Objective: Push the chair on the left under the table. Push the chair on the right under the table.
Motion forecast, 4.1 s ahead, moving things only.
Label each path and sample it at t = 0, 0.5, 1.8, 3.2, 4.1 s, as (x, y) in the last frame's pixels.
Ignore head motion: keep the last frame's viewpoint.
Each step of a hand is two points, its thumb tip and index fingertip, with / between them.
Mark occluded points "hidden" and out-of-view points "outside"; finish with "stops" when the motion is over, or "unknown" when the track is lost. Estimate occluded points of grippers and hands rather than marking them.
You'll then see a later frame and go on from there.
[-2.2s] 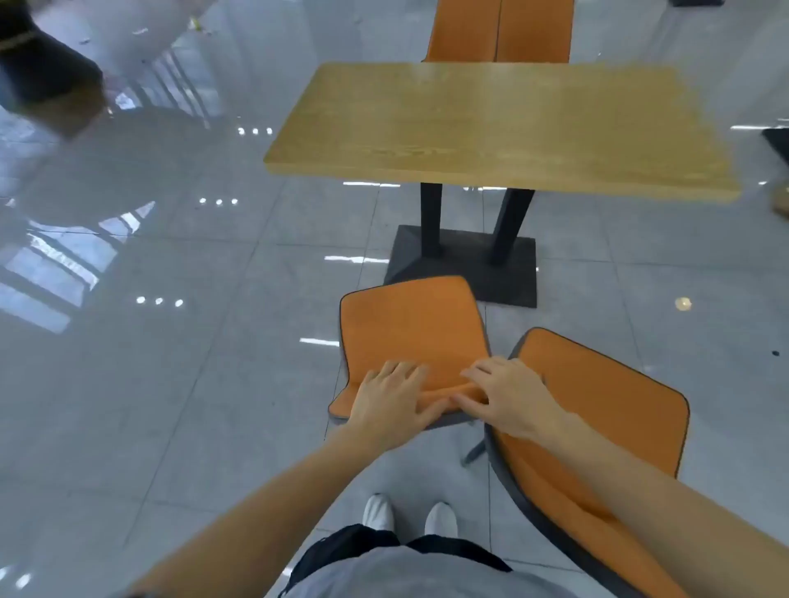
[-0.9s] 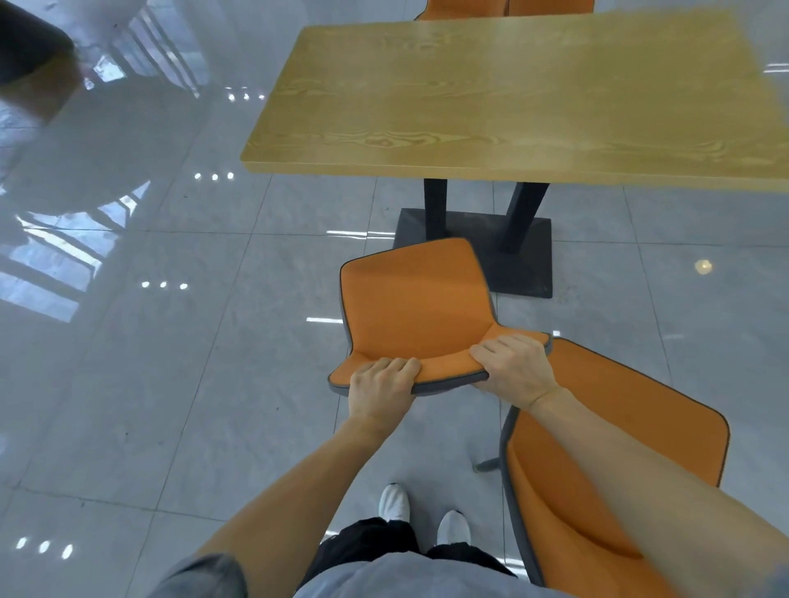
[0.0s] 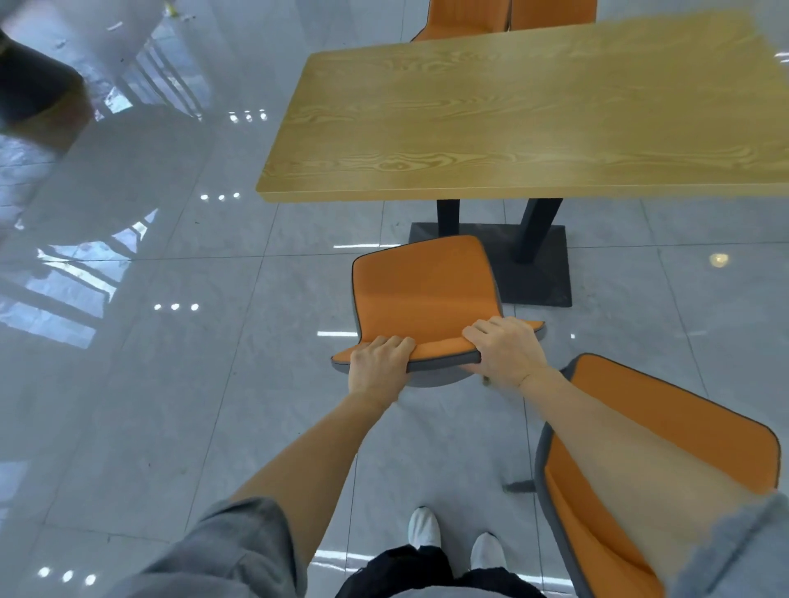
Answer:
orange chair with grey back: (429, 314) (411, 339) (393, 302) stops
orange chair with grey back: (647, 481) (647, 481) (634, 481) (595, 379) (593, 344)
left hand: (398, 385)/(400, 367) (467, 358)/(453, 351) outside (609, 468)/(638, 473) (588, 396)/(616, 396)
right hand: (461, 367)/(478, 348) (531, 362)/(525, 349) outside (768, 535)/(774, 514) (750, 469)/(743, 443)

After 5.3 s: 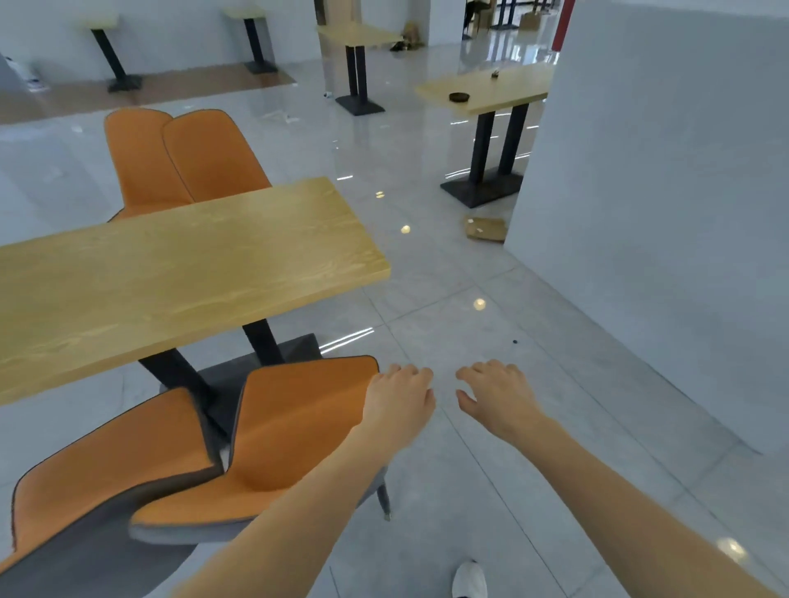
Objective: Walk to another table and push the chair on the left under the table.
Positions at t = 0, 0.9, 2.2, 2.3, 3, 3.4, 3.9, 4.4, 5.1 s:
orange chair with grey back: (217, 158) (217, 158) (217, 158) (217, 158) (217, 158) (217, 158) (217, 158) (230, 162) (234, 183)
left hand: (429, 382)/(425, 374) (427, 214)/(424, 210) (331, 117)/(329, 117) (318, 103)/(315, 105) (240, 81)/(238, 85) (201, 85)/(197, 90) (175, 92)/(176, 99) (190, 119)/(198, 122) (206, 132)/(207, 129)
right hand: (458, 383)/(459, 370) (455, 214)/(453, 204) (345, 111)/(343, 109) (332, 102)/(329, 102) (250, 82)/(247, 81) (206, 90)/(202, 89) (174, 103)/(170, 105) (182, 121)/(185, 122) (177, 141)/(179, 136)

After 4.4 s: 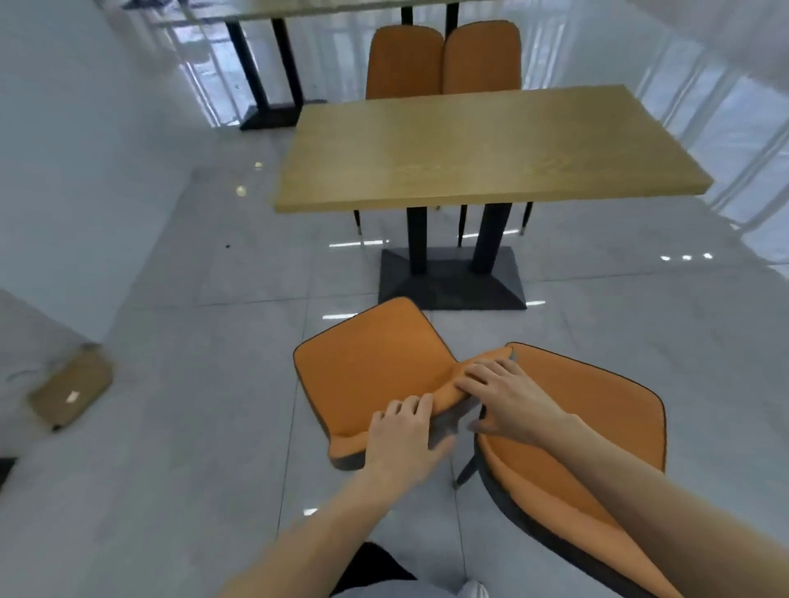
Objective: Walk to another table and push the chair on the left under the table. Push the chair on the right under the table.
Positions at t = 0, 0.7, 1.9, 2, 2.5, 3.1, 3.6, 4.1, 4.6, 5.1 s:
orange chair with grey back: (385, 382) (393, 370) (396, 306) (396, 306) (396, 298) (398, 306) stops
orange chair with grey back: (573, 456) (573, 456) (573, 456) (573, 456) (573, 456) (573, 456) (614, 498) (610, 439) (591, 349) (578, 299)
left hand: (449, 451)/(426, 419) (414, 422)/(408, 399) (405, 311)/(399, 294) (404, 312)/(398, 294) (447, 287)/(447, 280) (642, 525)/(615, 470) (614, 585)/(609, 545) (567, 507)/(586, 491) (572, 377)/(586, 380) (559, 316)/(568, 317)
right hand: (469, 426)/(456, 387) (485, 380)/(478, 377) (457, 295)/(456, 279) (455, 291)/(453, 277) (491, 288)/(493, 282) (642, 509)/(645, 489) outside/(682, 563) (687, 558)/(693, 532) (665, 406)/(662, 391) (638, 343)/(638, 325)

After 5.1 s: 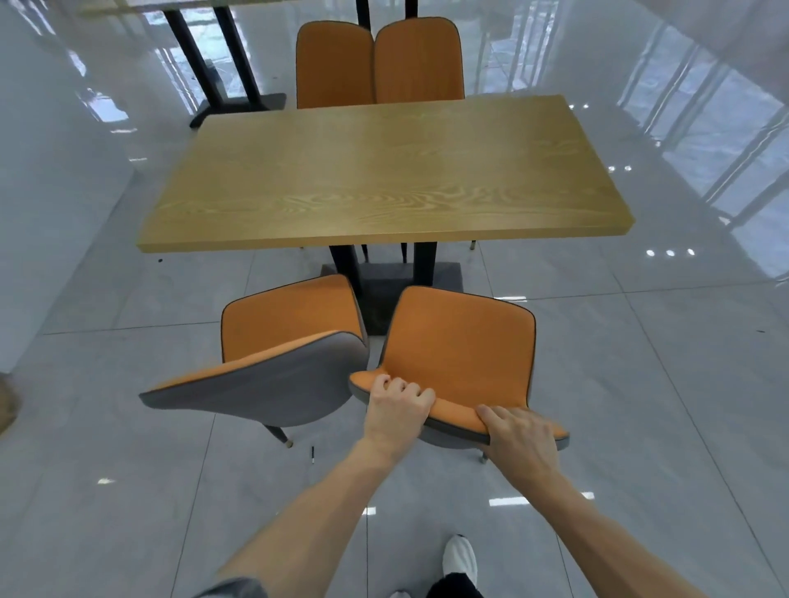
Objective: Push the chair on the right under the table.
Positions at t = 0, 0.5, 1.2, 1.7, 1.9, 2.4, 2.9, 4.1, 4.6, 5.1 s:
orange chair with grey back: (284, 358) (284, 358) (284, 358) (284, 358) (284, 358) (284, 358) (284, 358) (286, 352) (294, 348) (302, 338)
orange chair with grey back: (456, 372) (456, 360) (456, 365) (451, 350) (454, 351) (455, 347) (456, 341) (439, 339) stops
left hand: (406, 413)/(414, 416) (417, 398)/(424, 386) (407, 392)/(411, 385) (431, 397)/(441, 380) (430, 388)/(438, 376) (436, 389)/(438, 373) (448, 361)/(441, 349) (218, 396)/(213, 374) (203, 401)/(202, 377) (205, 390)/(205, 362)
right hand: (492, 451)/(489, 432) (489, 422)/(494, 404) (506, 427)/(499, 398) (534, 390)/(523, 361) (542, 390)/(524, 362) (537, 398)/(525, 367) (490, 358)/(484, 339) (286, 358)/(283, 355) (288, 398)/(264, 373) (290, 376)/(274, 363)

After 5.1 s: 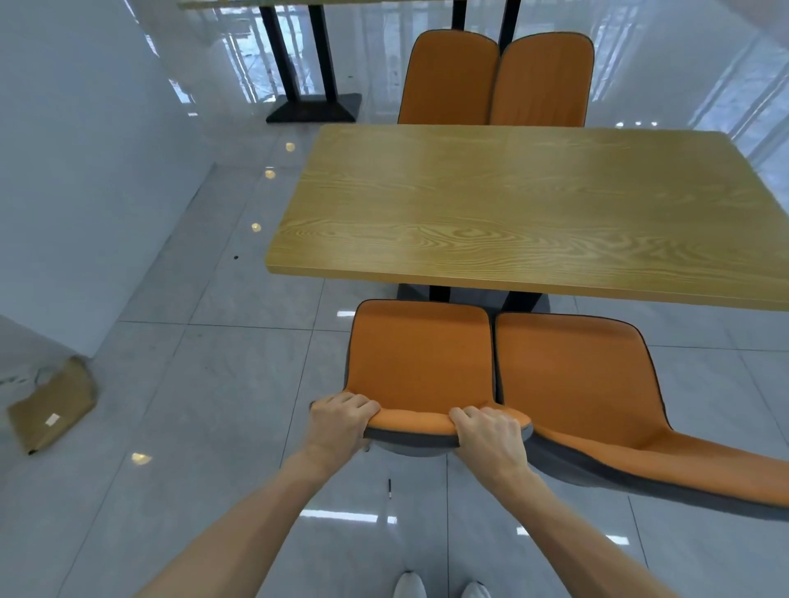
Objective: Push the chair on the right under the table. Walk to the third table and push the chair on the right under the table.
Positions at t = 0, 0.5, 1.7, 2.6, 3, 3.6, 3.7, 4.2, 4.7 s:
orange chair with grey back: (422, 380) (428, 399) hidden hidden hidden hidden hidden hidden hidden
left hand: (370, 458)/(371, 425) (374, 425)/(376, 404) (85, 265)/(92, 261) (182, 93)/(188, 94) (232, 46)/(239, 46) (319, 7)/(323, 9) (330, 2)/(335, 5) outside (437, 2)/(443, 8)
right hand: (476, 460)/(467, 447) (426, 434)/(433, 422) (127, 256)/(134, 254) (202, 99)/(207, 101) (243, 52)/(249, 56) (327, 12)/(331, 18) (338, 7)/(342, 13) (398, 3)/(403, 8) (428, 12)/(428, 16)

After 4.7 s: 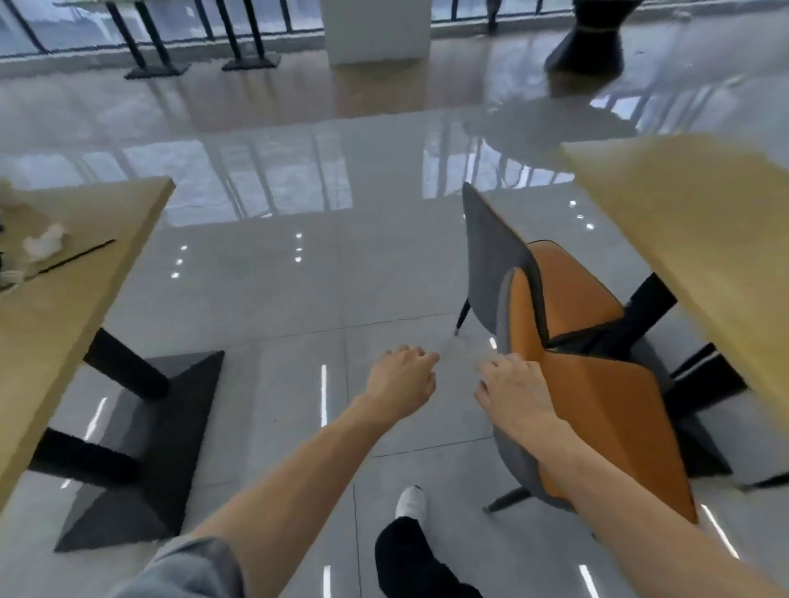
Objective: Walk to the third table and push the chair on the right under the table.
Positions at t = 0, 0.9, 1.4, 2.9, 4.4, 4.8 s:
orange chair with grey back: (586, 413) (569, 385) (567, 385) (593, 366) (559, 296) (559, 296)
left hand: (430, 365)/(431, 356) (503, 311)/(530, 311) (495, 315)/(503, 312) (548, 295)/(554, 298) (462, 207)/(470, 198) (473, 199)/(482, 191)
right hand: (481, 383)/(487, 383) (498, 335)/(529, 327) (491, 384)/(521, 368) (553, 314)/(561, 322) (502, 241)/(502, 240) (504, 240)/(511, 235)

